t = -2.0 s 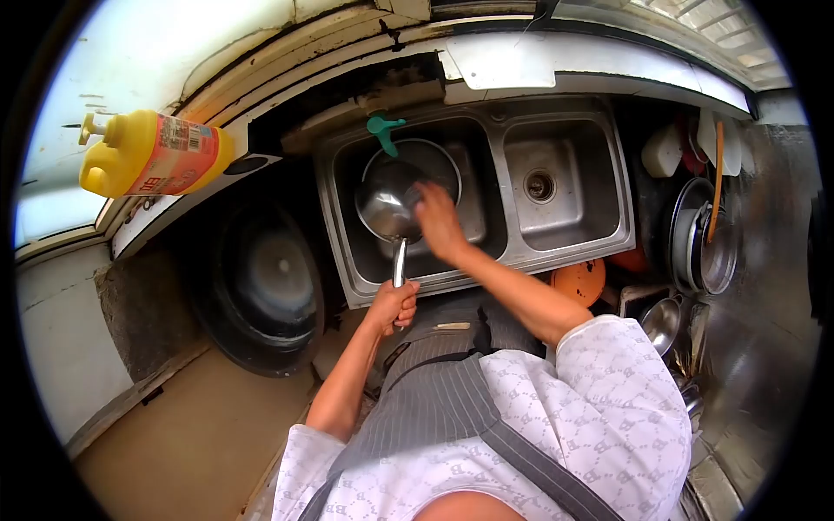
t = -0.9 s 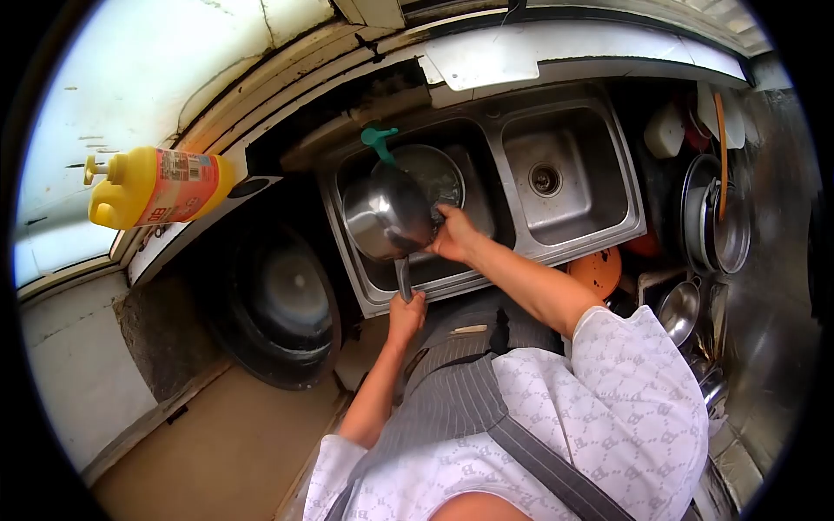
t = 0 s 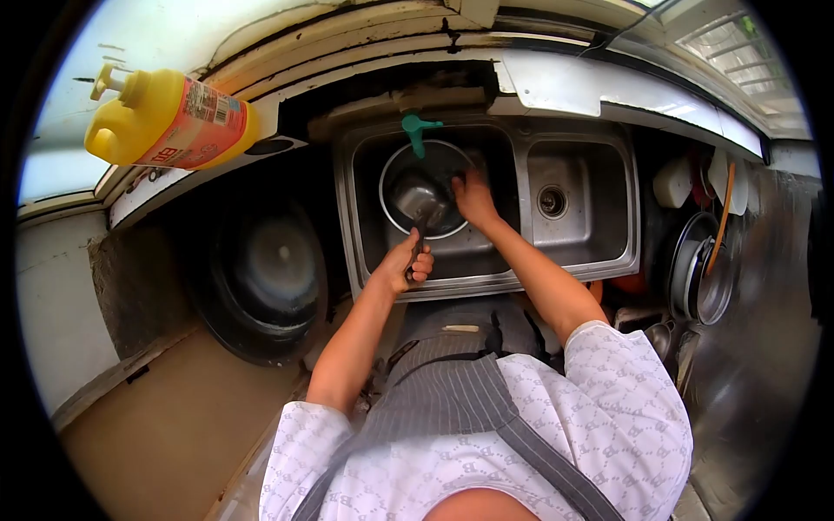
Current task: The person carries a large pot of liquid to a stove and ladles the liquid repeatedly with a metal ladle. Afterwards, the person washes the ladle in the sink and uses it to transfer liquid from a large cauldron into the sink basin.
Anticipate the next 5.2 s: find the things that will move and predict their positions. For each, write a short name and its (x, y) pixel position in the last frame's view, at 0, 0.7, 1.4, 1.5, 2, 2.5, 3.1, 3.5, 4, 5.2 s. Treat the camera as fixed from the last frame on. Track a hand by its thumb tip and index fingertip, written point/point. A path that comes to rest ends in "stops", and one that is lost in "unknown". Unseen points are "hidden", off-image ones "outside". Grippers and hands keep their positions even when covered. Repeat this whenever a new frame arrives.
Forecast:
steel ladle with long handle: (417, 204) (412, 205) (419, 209) (416, 209) (418, 206) (419, 203) (419, 204) (413, 200) (419, 199) (433, 222)
steel wool scrubber: (457, 180) (414, 188) (435, 190) (425, 178) (425, 200) (428, 208) (459, 183) (435, 184) hidden hidden
left hand: (415, 228)/(427, 250) (406, 224)/(419, 236) (409, 224)/(421, 236) (407, 225)/(419, 236) (409, 224)/(420, 235) (408, 224)/(419, 237) (403, 228)/(416, 238) (411, 232)/(423, 244) (410, 255)/(415, 272) (422, 308)/(412, 309)
right hand: (457, 180)/(465, 172) (417, 203)/(412, 195) (449, 208)/(436, 200) (438, 198)/(430, 191) (436, 212)/(429, 209) (438, 221)/(433, 218) (467, 198)/(456, 191) (429, 202)/(432, 183) (448, 155)/(444, 156) (454, 160)/(443, 164)

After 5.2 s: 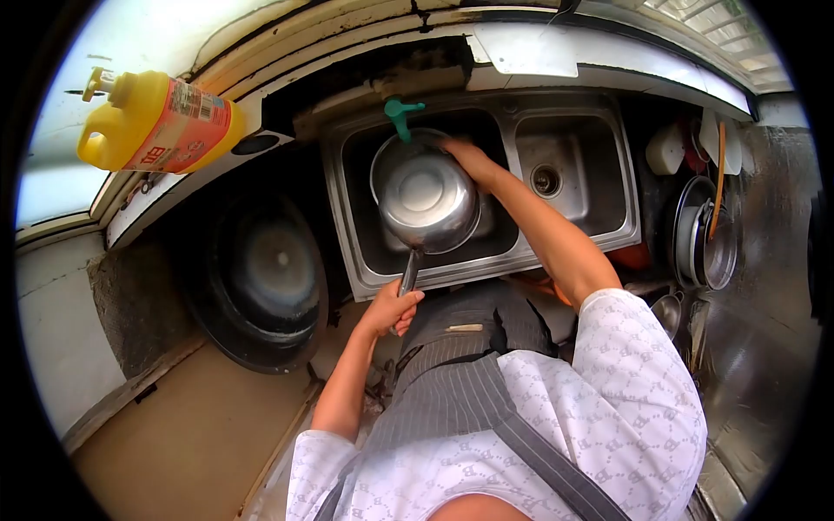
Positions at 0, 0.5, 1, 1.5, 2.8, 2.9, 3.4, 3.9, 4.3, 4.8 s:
steel ladle with long handle: (426, 206) (419, 188) (429, 182) (413, 183) (380, 209) (376, 210) (403, 201) (361, 214) (332, 266) (320, 280)
round stainless steel pot: (414, 154) (414, 154) (414, 154) (414, 154) (414, 154) (414, 154) (414, 154) (414, 154) (419, 178) (427, 197)
steel wool scrubber: hidden (456, 185) (488, 208) (500, 209) hidden hidden (521, 113) stops
left hand: (423, 295)/(412, 297) (419, 250)/(415, 264) (418, 219)/(429, 235) (407, 226)/(420, 242) (382, 289)/(380, 291) (381, 291)/(379, 295) (384, 281)/(373, 275) (387, 297)/(382, 297) (386, 330)/(389, 331) (380, 334)/(384, 334)
right hand: (441, 142)/(431, 148) (463, 182)/(467, 172) (490, 200)/(490, 194) (502, 199)/(500, 192) (441, 193)/(439, 193) (438, 192)/(436, 193) (523, 129)/(518, 116) (472, 181)/(487, 172) (456, 190)/(457, 192) (471, 187)/(468, 189)

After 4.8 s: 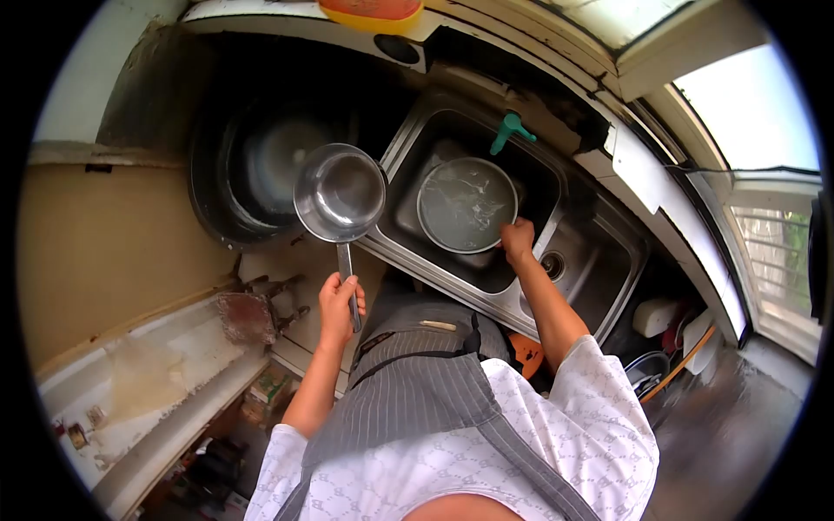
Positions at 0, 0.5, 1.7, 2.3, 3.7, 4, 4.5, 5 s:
steel ladle with long handle: (340, 195) (311, 202) (191, 220) (192, 217) (206, 209) (211, 205) (220, 201) (218, 192)
round stainless steel pot: (467, 204) (462, 221) (294, 186) (292, 180) (278, 161) (272, 164) (266, 167) (307, 169)
left hand: (352, 278)/(355, 280) (338, 275)/(341, 280) (220, 266)/(225, 272) (218, 264)/(223, 268) (226, 261)/(230, 264) (230, 258)/(234, 261) (237, 256)/(240, 261) (235, 252)/(238, 256)
right hand: (504, 225)/(501, 225) (510, 234)/(505, 233) (335, 182)/(335, 182) (325, 167)/(329, 169) (288, 126)/(297, 132) (275, 131)/(287, 135) (269, 136)/(281, 143) (347, 153)/(358, 156)

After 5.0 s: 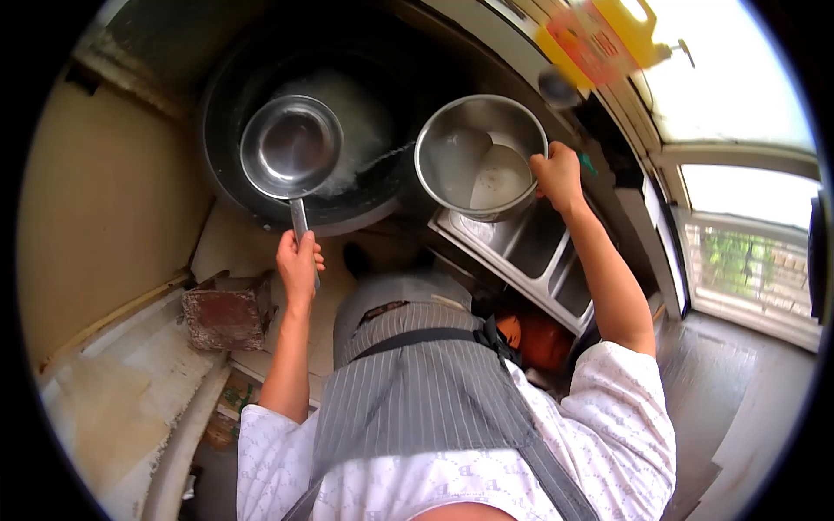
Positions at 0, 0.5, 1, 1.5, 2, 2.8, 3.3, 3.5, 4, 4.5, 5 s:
steel ladle with long handle: (292, 150) (327, 135) (325, 147) (312, 168) (308, 177) (327, 169) (375, 157) (391, 163) (422, 130) (356, 90) (325, 148)
round stainless steel pot: (481, 156) (532, 224) (519, 219) (514, 224) (515, 219) (518, 213) (503, 189) (503, 192) (496, 198) stops
left hand: (309, 232)/(310, 239) (328, 218)/(327, 223) (334, 232)/(332, 235) (328, 245)/(328, 249) (324, 254)/(324, 257) (340, 251)/(338, 254) (379, 232)/(377, 231) (395, 237)/(393, 236) (431, 216)/(421, 203) (255, 292)/(250, 278) (309, 361)/(306, 357)
right hand: (538, 159)/(539, 163) (578, 222)/(581, 226) (547, 205)/(548, 203) (532, 197)/(531, 197) (517, 184)/(520, 183) (531, 187)/(535, 184) (536, 209)/(532, 211) (539, 214)/(537, 222) (425, 206)/(419, 216) (373, 130)/(377, 123) (355, 169)/(356, 172)

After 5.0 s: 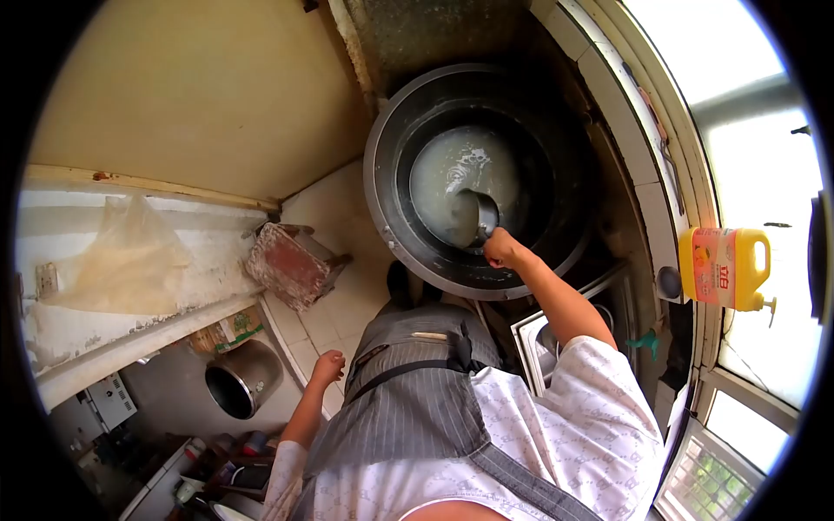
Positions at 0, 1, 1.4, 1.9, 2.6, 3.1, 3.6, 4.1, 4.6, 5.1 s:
steel ladle with long handle: (478, 216) (476, 226) (480, 157) (485, 217) (523, 167) (433, 183) (526, 172) (440, 150) (549, 213) (488, 166)
left hand: (344, 359)/(343, 354) (356, 357)/(357, 351) (354, 355)/(354, 349) (360, 355)/(361, 351) (362, 358)/(363, 354) (355, 351)/(356, 346) (355, 349)/(356, 344) (348, 355)/(349, 352) (338, 325)/(341, 323) (363, 281)/(368, 275)
right hand: (490, 250)/(490, 253) (497, 244)/(496, 247) (488, 188)/(489, 189) (503, 230)/(503, 233) (524, 203)/(525, 205) (464, 177)/(464, 183) (521, 202)/(521, 205) (472, 155)/(473, 163) (511, 214)/(511, 221) (463, 216)/(460, 222)

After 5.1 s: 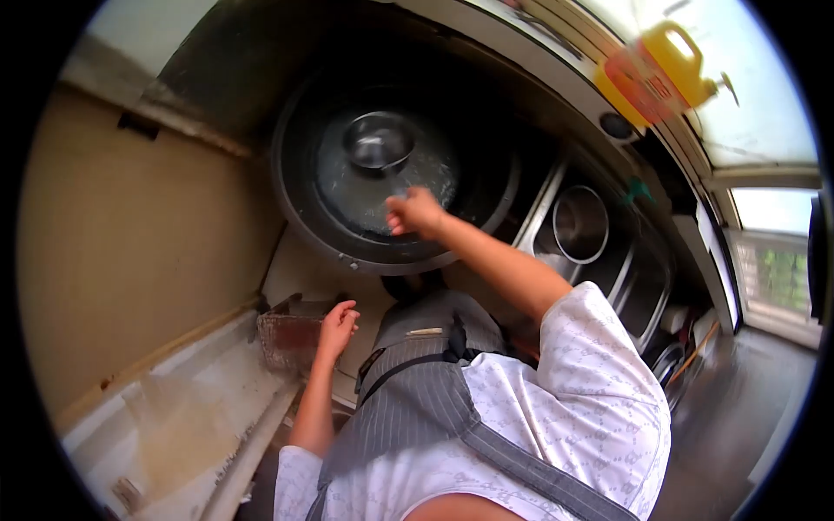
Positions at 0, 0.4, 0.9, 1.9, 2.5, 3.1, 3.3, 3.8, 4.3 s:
steel ladle with long handle: (379, 145) (425, 148) (358, 146) (378, 113) (364, 205) (413, 136) (386, 192) (379, 85) (421, 211)
left hand: (352, 313)/(354, 304) (354, 365)/(354, 358) (353, 361)/(353, 354) (361, 366)/(361, 360) (369, 365)/(370, 359) (376, 368)/(378, 364) (371, 366)/(372, 363) (360, 368)/(362, 364) (366, 298)/(370, 290)
right hand: (389, 201)/(391, 208) (453, 179)/(454, 175) (377, 165)/(378, 168) (391, 139)/(393, 141) (391, 183)/(395, 184) (438, 160)/(438, 161) (403, 183)/(410, 187) (392, 113)/(392, 123) (411, 242)/(413, 253)

